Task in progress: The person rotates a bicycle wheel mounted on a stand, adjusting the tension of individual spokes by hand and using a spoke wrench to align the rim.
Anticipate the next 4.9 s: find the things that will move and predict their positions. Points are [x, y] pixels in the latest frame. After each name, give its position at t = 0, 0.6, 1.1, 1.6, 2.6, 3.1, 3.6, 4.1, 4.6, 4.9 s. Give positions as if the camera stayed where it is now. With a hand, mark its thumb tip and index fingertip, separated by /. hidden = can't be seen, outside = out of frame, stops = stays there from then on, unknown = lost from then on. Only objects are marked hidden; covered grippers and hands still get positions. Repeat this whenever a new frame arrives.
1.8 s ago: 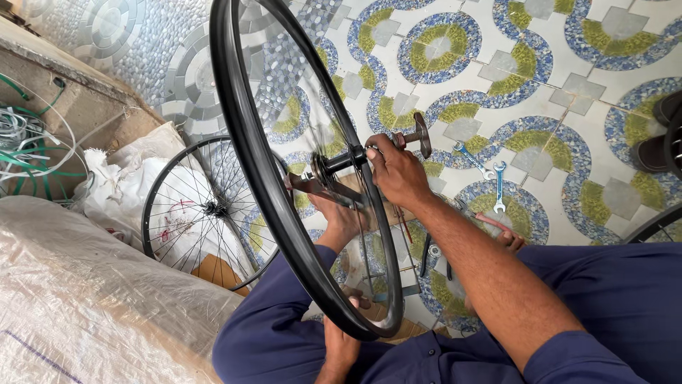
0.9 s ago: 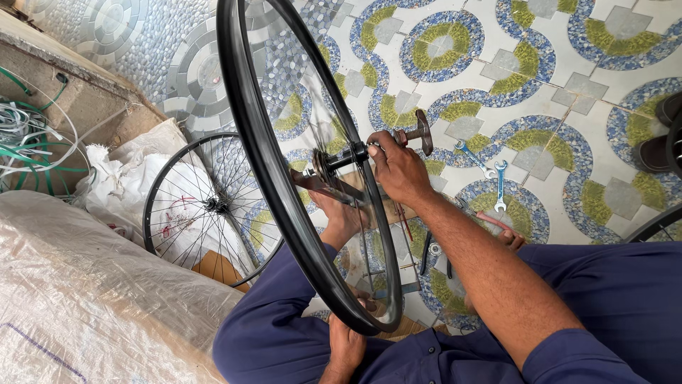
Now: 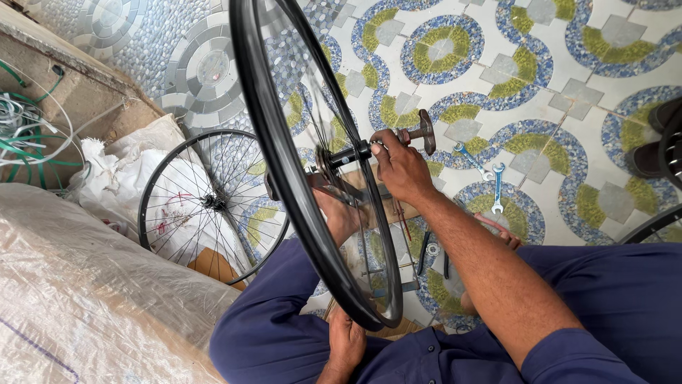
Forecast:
black spoked bicycle wheel: [343, 157] [357, 155] [356, 153] [351, 146] [364, 146] [370, 142] [401, 162] [396, 163] [385, 169] [389, 167]
left hand: [364, 302]/[371, 302] [360, 294]/[366, 292] [334, 235]/[337, 230] [363, 257]/[380, 233] [381, 320]/[379, 293] [402, 312]/[389, 284] [400, 306]/[391, 284] [398, 303]/[391, 283] [399, 317]/[384, 297] [396, 314]/[387, 294]
right hand: [375, 147]/[374, 144] [388, 145]/[387, 142] [410, 134]/[402, 155] [404, 135]/[407, 146] [405, 134]/[407, 133] [420, 151]/[423, 139] [435, 250]/[433, 243] [436, 245]/[440, 240] [438, 240]/[442, 238] [441, 231]/[445, 229]

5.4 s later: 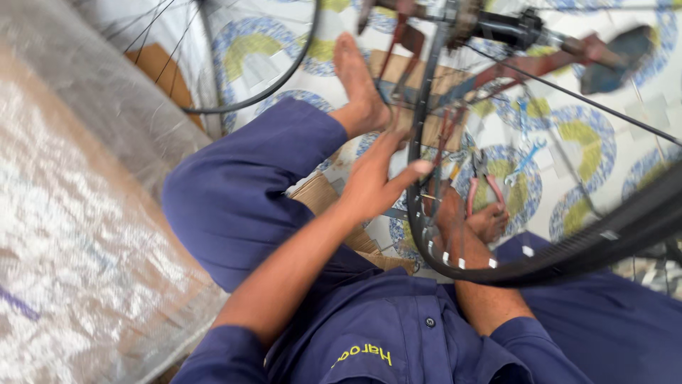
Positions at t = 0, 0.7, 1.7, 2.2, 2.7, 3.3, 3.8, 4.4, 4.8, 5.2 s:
black spoked bicycle wheel: [501, 30] [502, 19] [520, 33] [508, 23] [510, 37] [507, 44] [501, 41] [494, 43] [499, 36] [496, 36]
round metal spoke wrench: hidden [481, 170] [439, 194] hidden hidden [432, 226] [419, 181] [426, 209] [429, 209] [438, 232]
left hand: [419, 172]/[410, 150] [437, 161]/[423, 136] [437, 172]/[437, 164] [440, 181]/[445, 171] [440, 215]/[443, 200] [432, 233]/[444, 221] [428, 192]/[431, 177] [426, 226]/[436, 203] [444, 222]/[430, 205] [434, 239]/[456, 225]
right hand: [445, 187]/[454, 185] [476, 171]/[478, 164] [443, 191]/[439, 185] [443, 202]/[445, 188] [454, 217]/[453, 205] [438, 268]/[442, 251] [440, 258]/[446, 248] [447, 267]/[456, 256] [436, 256]/[441, 245] [469, 270]/[480, 253]

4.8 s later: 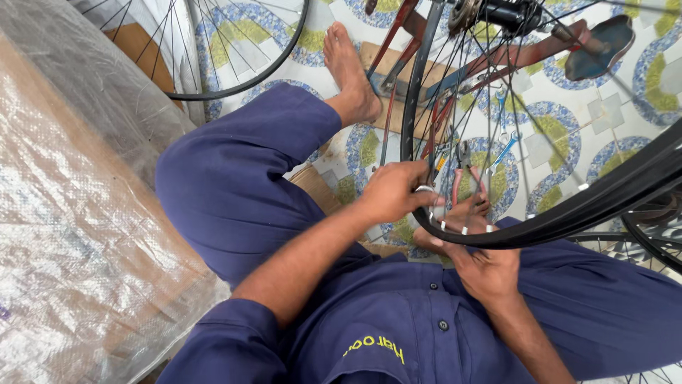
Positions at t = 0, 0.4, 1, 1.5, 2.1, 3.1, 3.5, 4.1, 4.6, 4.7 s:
black spoked bicycle wheel: [503, 15] [503, 13] [506, 19] [518, 32] [518, 36] [507, 33] [508, 33] [506, 19] [483, 6] [484, 6]
round metal spoke wrench: [426, 192] [443, 212] [456, 215] [419, 171] [432, 184] [429, 203] [427, 180] [422, 186] [438, 209] [430, 197]
left hand: [441, 205]/[426, 188] [440, 218]/[459, 204] [451, 222]/[474, 206] [431, 180]/[431, 160] [445, 196]/[430, 178] [433, 188]/[432, 173] [428, 162]/[428, 155] [436, 198]/[427, 175] [431, 211]/[452, 201] [432, 212]/[442, 199]
right hand: [439, 236]/[444, 225] [474, 247]/[485, 230] [493, 245]/[510, 229] [478, 247]/[489, 233] [449, 237]/[450, 224] [440, 214]/[441, 187] [445, 190]/[447, 169] [427, 227]/[435, 208] [450, 240]/[451, 225] [444, 236]/[447, 219]

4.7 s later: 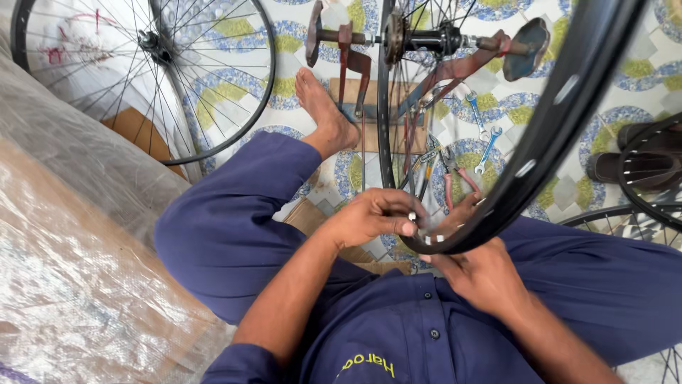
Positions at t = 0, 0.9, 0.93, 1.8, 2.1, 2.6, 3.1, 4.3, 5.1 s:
black spoked bicycle wheel: [428, 41] [443, 75] [443, 76] [448, 85] [447, 87] [447, 87] [447, 87] [445, 53] [443, 48]
round metal spoke wrench: [413, 218] [408, 165] [409, 163] [421, 168] [421, 170] [421, 169] [420, 172] [405, 196] [425, 211]
left hand: [415, 232]/[427, 217] [453, 268]/[436, 232] [448, 266]/[432, 235] [398, 249]/[398, 223] [382, 247]/[388, 221] [362, 196]/[358, 196] [366, 186]/[356, 193] [415, 209]/[415, 189] [427, 230]/[430, 217]
right hand: [434, 252]/[433, 236] [411, 170]/[410, 160] [414, 166]/[415, 157] [427, 169]/[431, 158] [427, 169]/[430, 159] [426, 168]/[430, 158] [425, 172]/[426, 161] [412, 237]/[415, 210] [433, 245]/[432, 235]

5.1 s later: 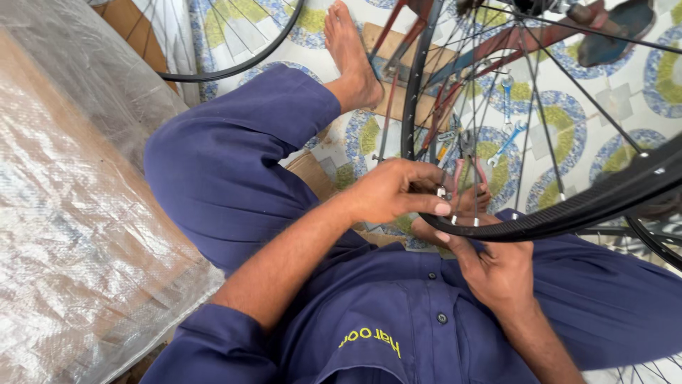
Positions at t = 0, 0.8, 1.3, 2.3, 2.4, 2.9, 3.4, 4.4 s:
black spoked bicycle wheel: [517, 13] [514, 25] [516, 29] [512, 21] [516, 17] [521, 12] [526, 13] [528, 22]
round metal spoke wrench: [441, 193] [426, 171] [422, 174] [426, 182] [427, 181] [443, 164] [429, 172] [439, 169]
left hand: [441, 213]/[443, 200] [432, 189]/[428, 163] [439, 192]/[424, 170] [437, 185]/[419, 164] [438, 189]/[420, 170] [445, 147]/[434, 106] [446, 148]/[435, 104] [454, 154]/[436, 104]
right hand: [447, 230]/[448, 219] [449, 232]/[455, 220] [438, 228]/[440, 215] [434, 229]/[439, 218] [438, 227]/[443, 213] [440, 182]/[444, 169] [437, 175]/[432, 155] [420, 170]/[434, 160]

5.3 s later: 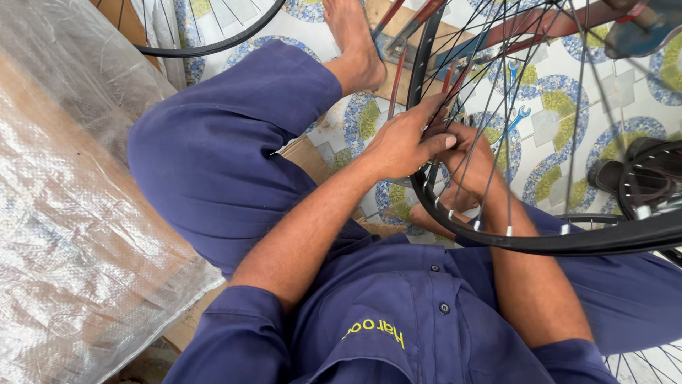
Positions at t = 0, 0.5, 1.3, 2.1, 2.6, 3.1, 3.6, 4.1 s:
black spoked bicycle wheel: [543, 11] [540, 9] [517, 8] outside [528, 39] [552, 13] outside outside
round metal spoke wrench: [440, 168] [437, 169] [424, 181] [458, 154] [473, 156] [491, 153] hidden hidden
left hand: [450, 142]/[442, 94] [440, 129]/[436, 84] [433, 143]/[427, 98] [461, 254]/[470, 227] [415, 228]/[425, 202] [433, 242]/[443, 214] [445, 249]/[452, 226] [403, 213]/[409, 192]
right hand: [431, 154]/[428, 141] [433, 183]/[433, 165] [416, 193]/[414, 180] [460, 160]/[462, 139] [476, 161]/[478, 139] [511, 152]/[498, 138] [573, 4]/outside [566, 15]/outside

